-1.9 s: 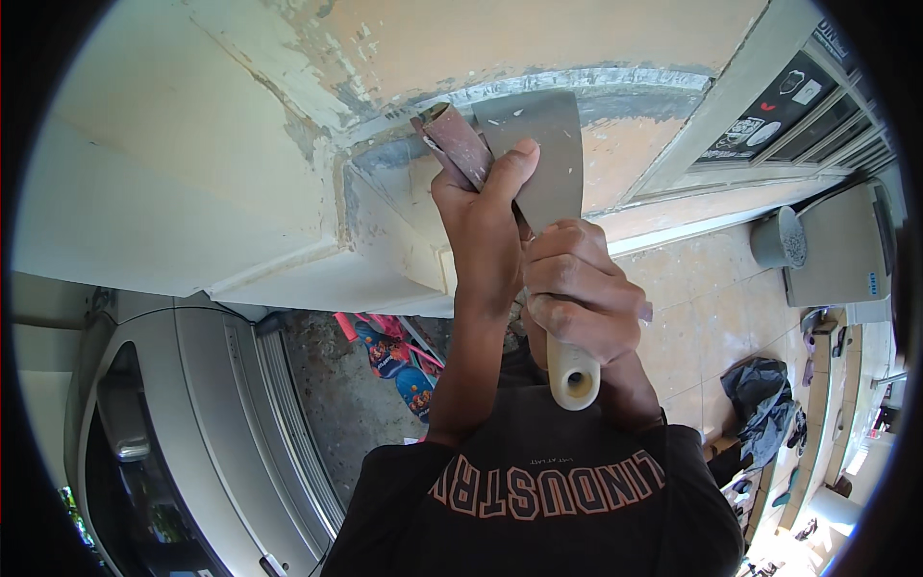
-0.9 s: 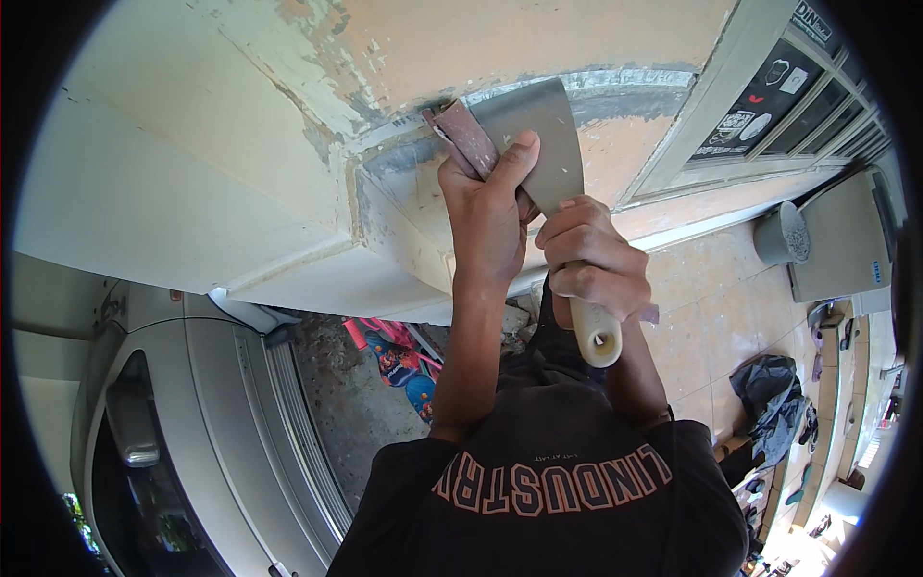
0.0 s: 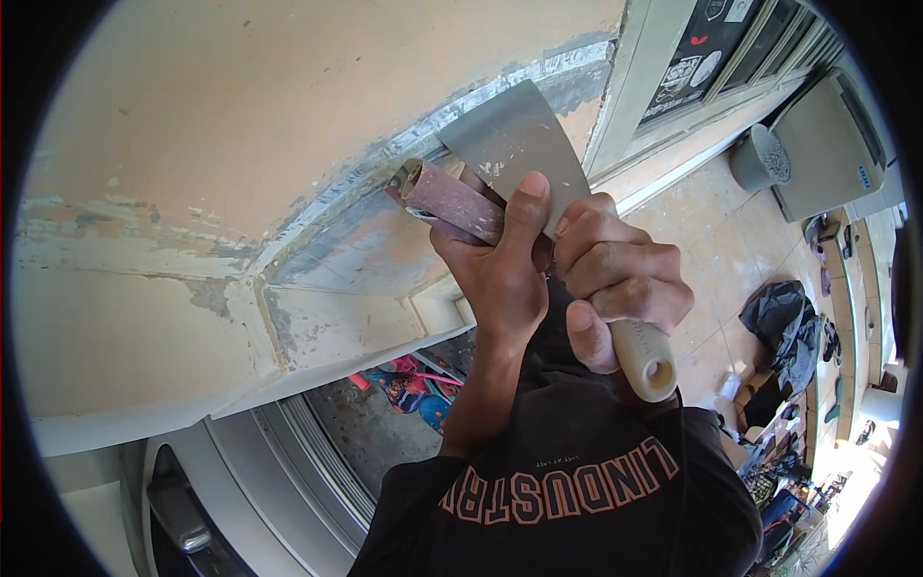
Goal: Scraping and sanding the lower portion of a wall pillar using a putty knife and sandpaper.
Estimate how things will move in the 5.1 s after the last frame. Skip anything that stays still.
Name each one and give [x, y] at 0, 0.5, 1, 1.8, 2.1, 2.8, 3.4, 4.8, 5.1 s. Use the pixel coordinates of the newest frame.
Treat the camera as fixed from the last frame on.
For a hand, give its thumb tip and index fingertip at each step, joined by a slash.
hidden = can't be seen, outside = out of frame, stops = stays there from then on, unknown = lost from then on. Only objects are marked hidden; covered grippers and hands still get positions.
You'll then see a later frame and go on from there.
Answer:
putty knife with cream handle: [560, 188] [540, 212] [542, 221] [604, 306] [585, 337] [365, 305] [389, 301] [383, 280] [383, 278]
rolled reddish-brown sandpaper: [454, 205] [432, 223] [440, 218] [550, 264] [535, 304] [302, 289] [317, 296] [321, 289] [319, 280]
left hand: [535, 173]/[512, 179] [508, 197]/[472, 168] [513, 189]/[485, 169] [601, 273]/[592, 284] [575, 311]/[582, 313] [336, 264]/[347, 289] [369, 286]/[357, 290] [378, 271]/[376, 297] [377, 265]/[378, 296]
right hand: [561, 318]/[596, 308] [530, 338]/[574, 338] [523, 331]/[568, 336] [585, 389]/[612, 381] [556, 385]/[574, 392] [352, 397]/[398, 401] [376, 374]/[418, 394] stops

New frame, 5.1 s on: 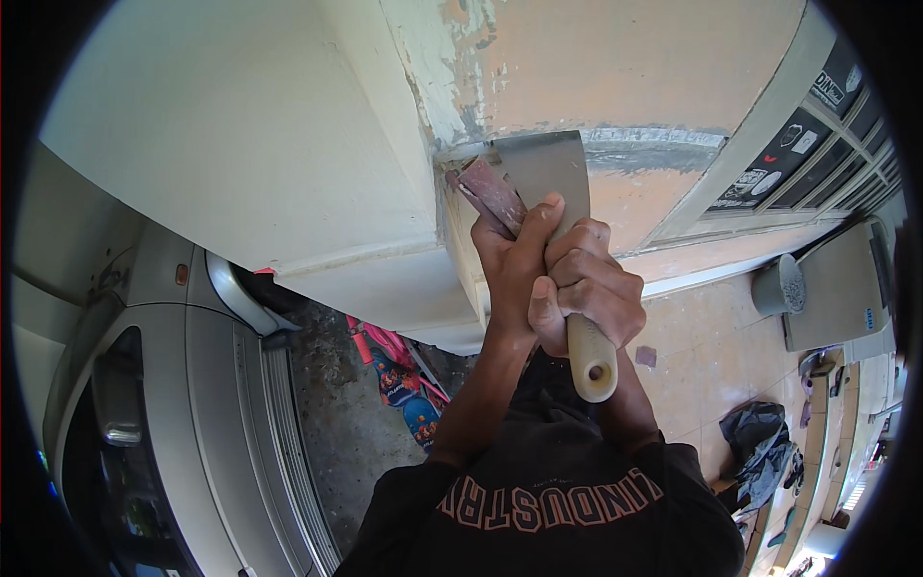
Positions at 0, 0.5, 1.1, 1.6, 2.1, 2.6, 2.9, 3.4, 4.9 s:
putty knife with cream handle: [570, 209] [560, 247] [564, 243] [564, 251] [570, 245] [581, 253] [595, 248] [547, 263] [543, 248]
rolled reddish-brown sandpaper: [492, 196] [496, 212] [500, 202] [500, 210] [506, 204] [512, 210] [524, 196] [473, 210] [481, 224]
left hand: [550, 205]/[538, 230] [549, 206]/[544, 207] [557, 205]/[540, 183] [553, 201]/[546, 189] [556, 197]/[546, 187] [565, 207]/[551, 186] [581, 201]/[569, 187] [528, 203]/[515, 194] [528, 215]/[521, 217]
right hand: [539, 272]/[567, 305] [531, 298]/[548, 306] [565, 306]/[572, 249] [569, 306]/[576, 251] [581, 301]/[578, 247] [589, 314]/[588, 257] [609, 304]/[602, 251] [564, 333]/[551, 268] [547, 301]/[544, 250]

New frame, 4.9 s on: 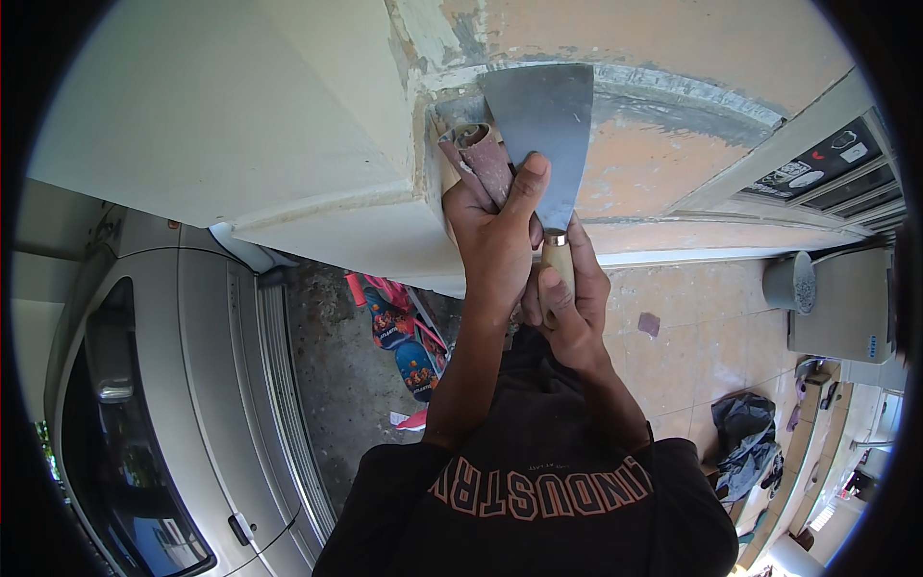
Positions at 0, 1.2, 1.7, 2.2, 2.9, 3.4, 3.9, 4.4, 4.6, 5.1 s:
putty knife with cream handle: [555, 205] [551, 212] [547, 230] [568, 226] [552, 224] [585, 224] [554, 208] [543, 207] [535, 208] [518, 220]
rolled reddish-brown sandpaper: [482, 169] [478, 162] [460, 158] [486, 153] [478, 147] [495, 131] [485, 187] [491, 210] [483, 261] [394, 338]
left hand: [541, 162]/[532, 164] [533, 150]/[544, 176] [526, 150]/[532, 154] [543, 153]/[549, 155] [533, 132]/[542, 156] [559, 139]/[562, 154] [527, 171]/[535, 198] [525, 199]/[529, 205] [507, 239]/[506, 225] [426, 270]/[418, 252]
right hand: [553, 270]/[557, 206] [555, 275]/[547, 213] [548, 317]/[550, 222] [564, 294]/[555, 224] [537, 286]/[544, 219] [588, 298]/[575, 219] [547, 274]/[548, 212] [528, 274]/[539, 217] [526, 281]/[527, 228] [502, 281]/[510, 227]

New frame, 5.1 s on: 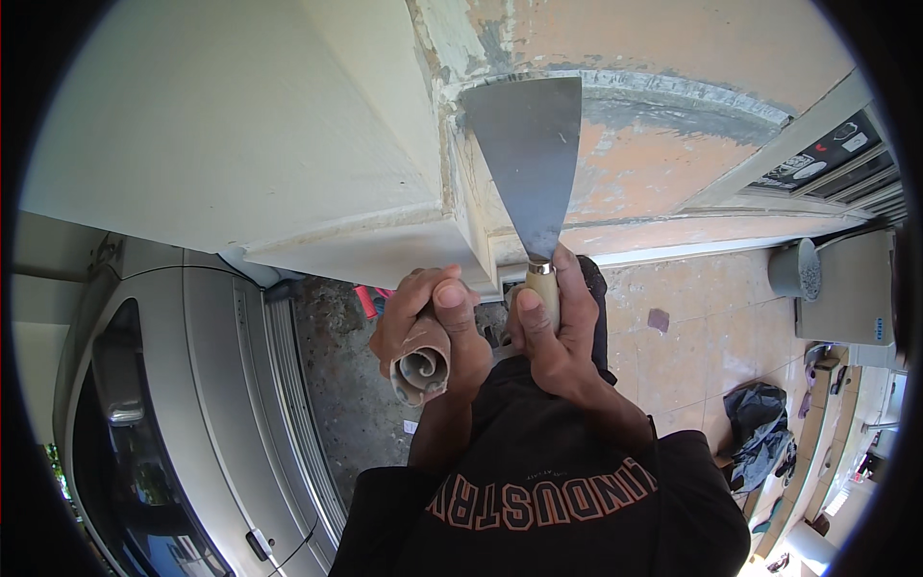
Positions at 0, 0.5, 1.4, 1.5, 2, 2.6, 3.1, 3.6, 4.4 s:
putty knife with cream handle: [538, 228] [538, 217] [529, 211] [530, 215] [532, 228] [567, 209] [558, 205] [582, 209] [548, 212]
rolled reddish-brown sandpaper: [423, 358] [473, 276] [475, 282] [467, 278] [476, 272] [471, 261] [477, 285] [473, 277] [467, 308]
left hand: [452, 287]/[441, 268] [448, 174]/[432, 189] [444, 174]/[437, 200] [441, 179]/[430, 201] [448, 175]/[439, 200] [448, 179]/[435, 207] [448, 186]/[438, 211] [446, 184]/[436, 205] [450, 199]/[425, 234]
right hand: [526, 292]/[528, 235] [540, 279]/[529, 230] [510, 269]/[536, 210] [514, 269]/[524, 215] [533, 292]/[506, 226] [571, 261]/[562, 208] [554, 255]/[560, 200] [592, 255]/[578, 207] [551, 256]/[531, 239]

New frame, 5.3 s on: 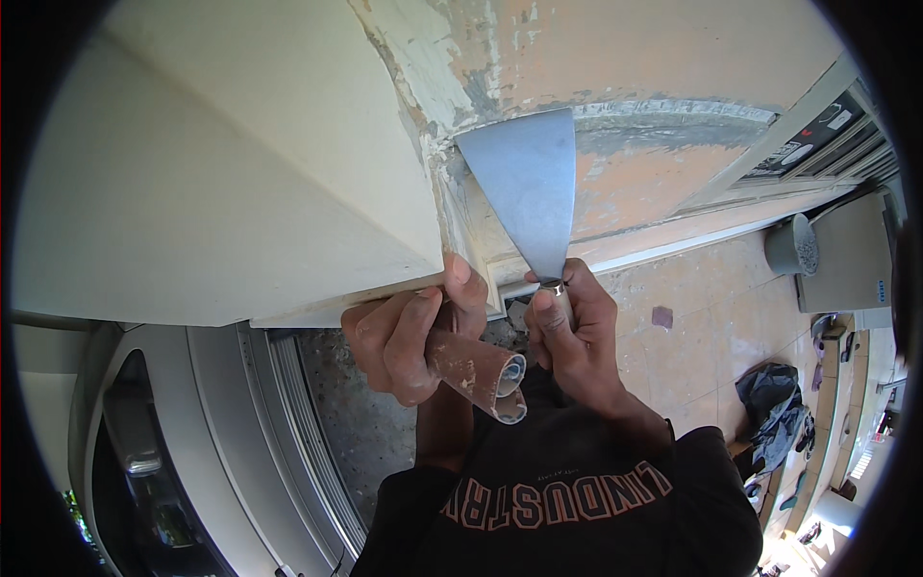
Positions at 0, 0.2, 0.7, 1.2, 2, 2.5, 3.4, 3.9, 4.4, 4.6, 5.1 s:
putty knife with cream handle: [545, 252] [521, 229] [532, 247] [517, 252] [520, 236] [526, 244] [512, 244] [513, 264] [537, 274] [535, 278] [545, 271]
rolled reddish-brown sandpaper: [477, 372] [470, 367] [471, 371] [474, 368] [483, 367] [480, 374] [476, 372] [473, 359] [469, 354] [477, 346] [465, 320]
left hand: [452, 262]/[424, 294] [442, 260]/[419, 293] [445, 246]/[421, 284] [439, 259]/[422, 296] [434, 266]/[420, 304] [437, 267]/[422, 308] [447, 252]/[420, 292] [448, 253]/[423, 292] [440, 247]/[423, 286] [437, 244]/[423, 285] [434, 235]/[428, 271]
right hand: [531, 290]/[524, 286] [508, 266]/[513, 258] [524, 281]/[525, 276] [509, 295]/[513, 283] [510, 268]/[516, 267] [521, 277]/[514, 283] [518, 272]/[502, 284] [515, 287]/[493, 304] [555, 313]/[559, 234] [536, 330]/[555, 240] [555, 303]/[567, 218]

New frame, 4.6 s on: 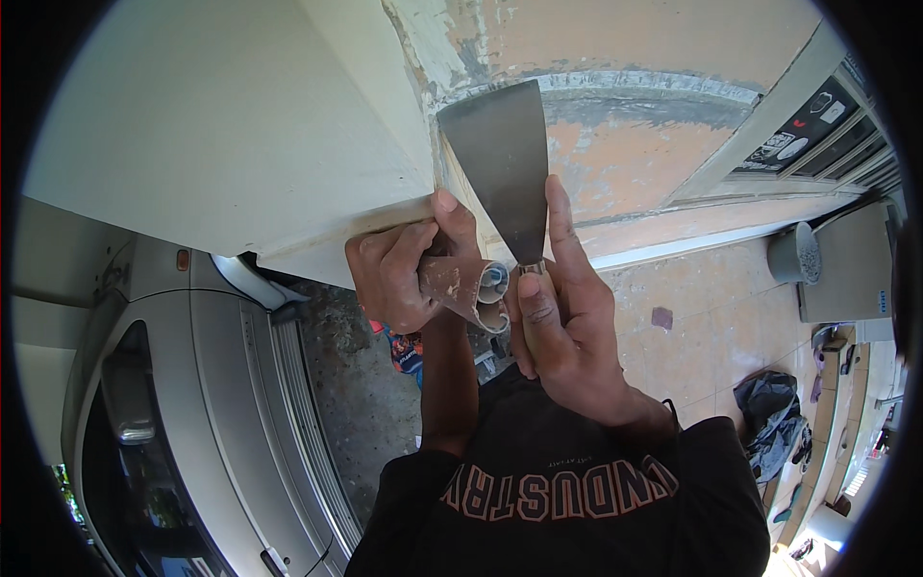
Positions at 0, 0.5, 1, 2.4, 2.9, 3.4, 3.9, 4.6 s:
putty knife with cream handle: [524, 234] [533, 227] [540, 224] [543, 201] [542, 193] [542, 176] [541, 174] [521, 164]
rolled reddish-brown sandpaper: [466, 290] [456, 267] [458, 266] [394, 377] [496, 289] [504, 267] [506, 269] [485, 261]
left hand: [432, 193]/[418, 231] [431, 188]/[423, 217] [438, 187]/[424, 218] [448, 282]/[440, 287] [533, 269]/[523, 238] [544, 251]/[530, 222] [541, 251]/[527, 225] [515, 237]/[522, 237]
right hand: [523, 279]/[543, 202] [542, 254]/[555, 181] [550, 249]/[559, 181] [553, 218]/[560, 194] [537, 209]/[545, 188] [540, 183]/[546, 173] [532, 182]/[541, 170] [509, 166]/[511, 157]

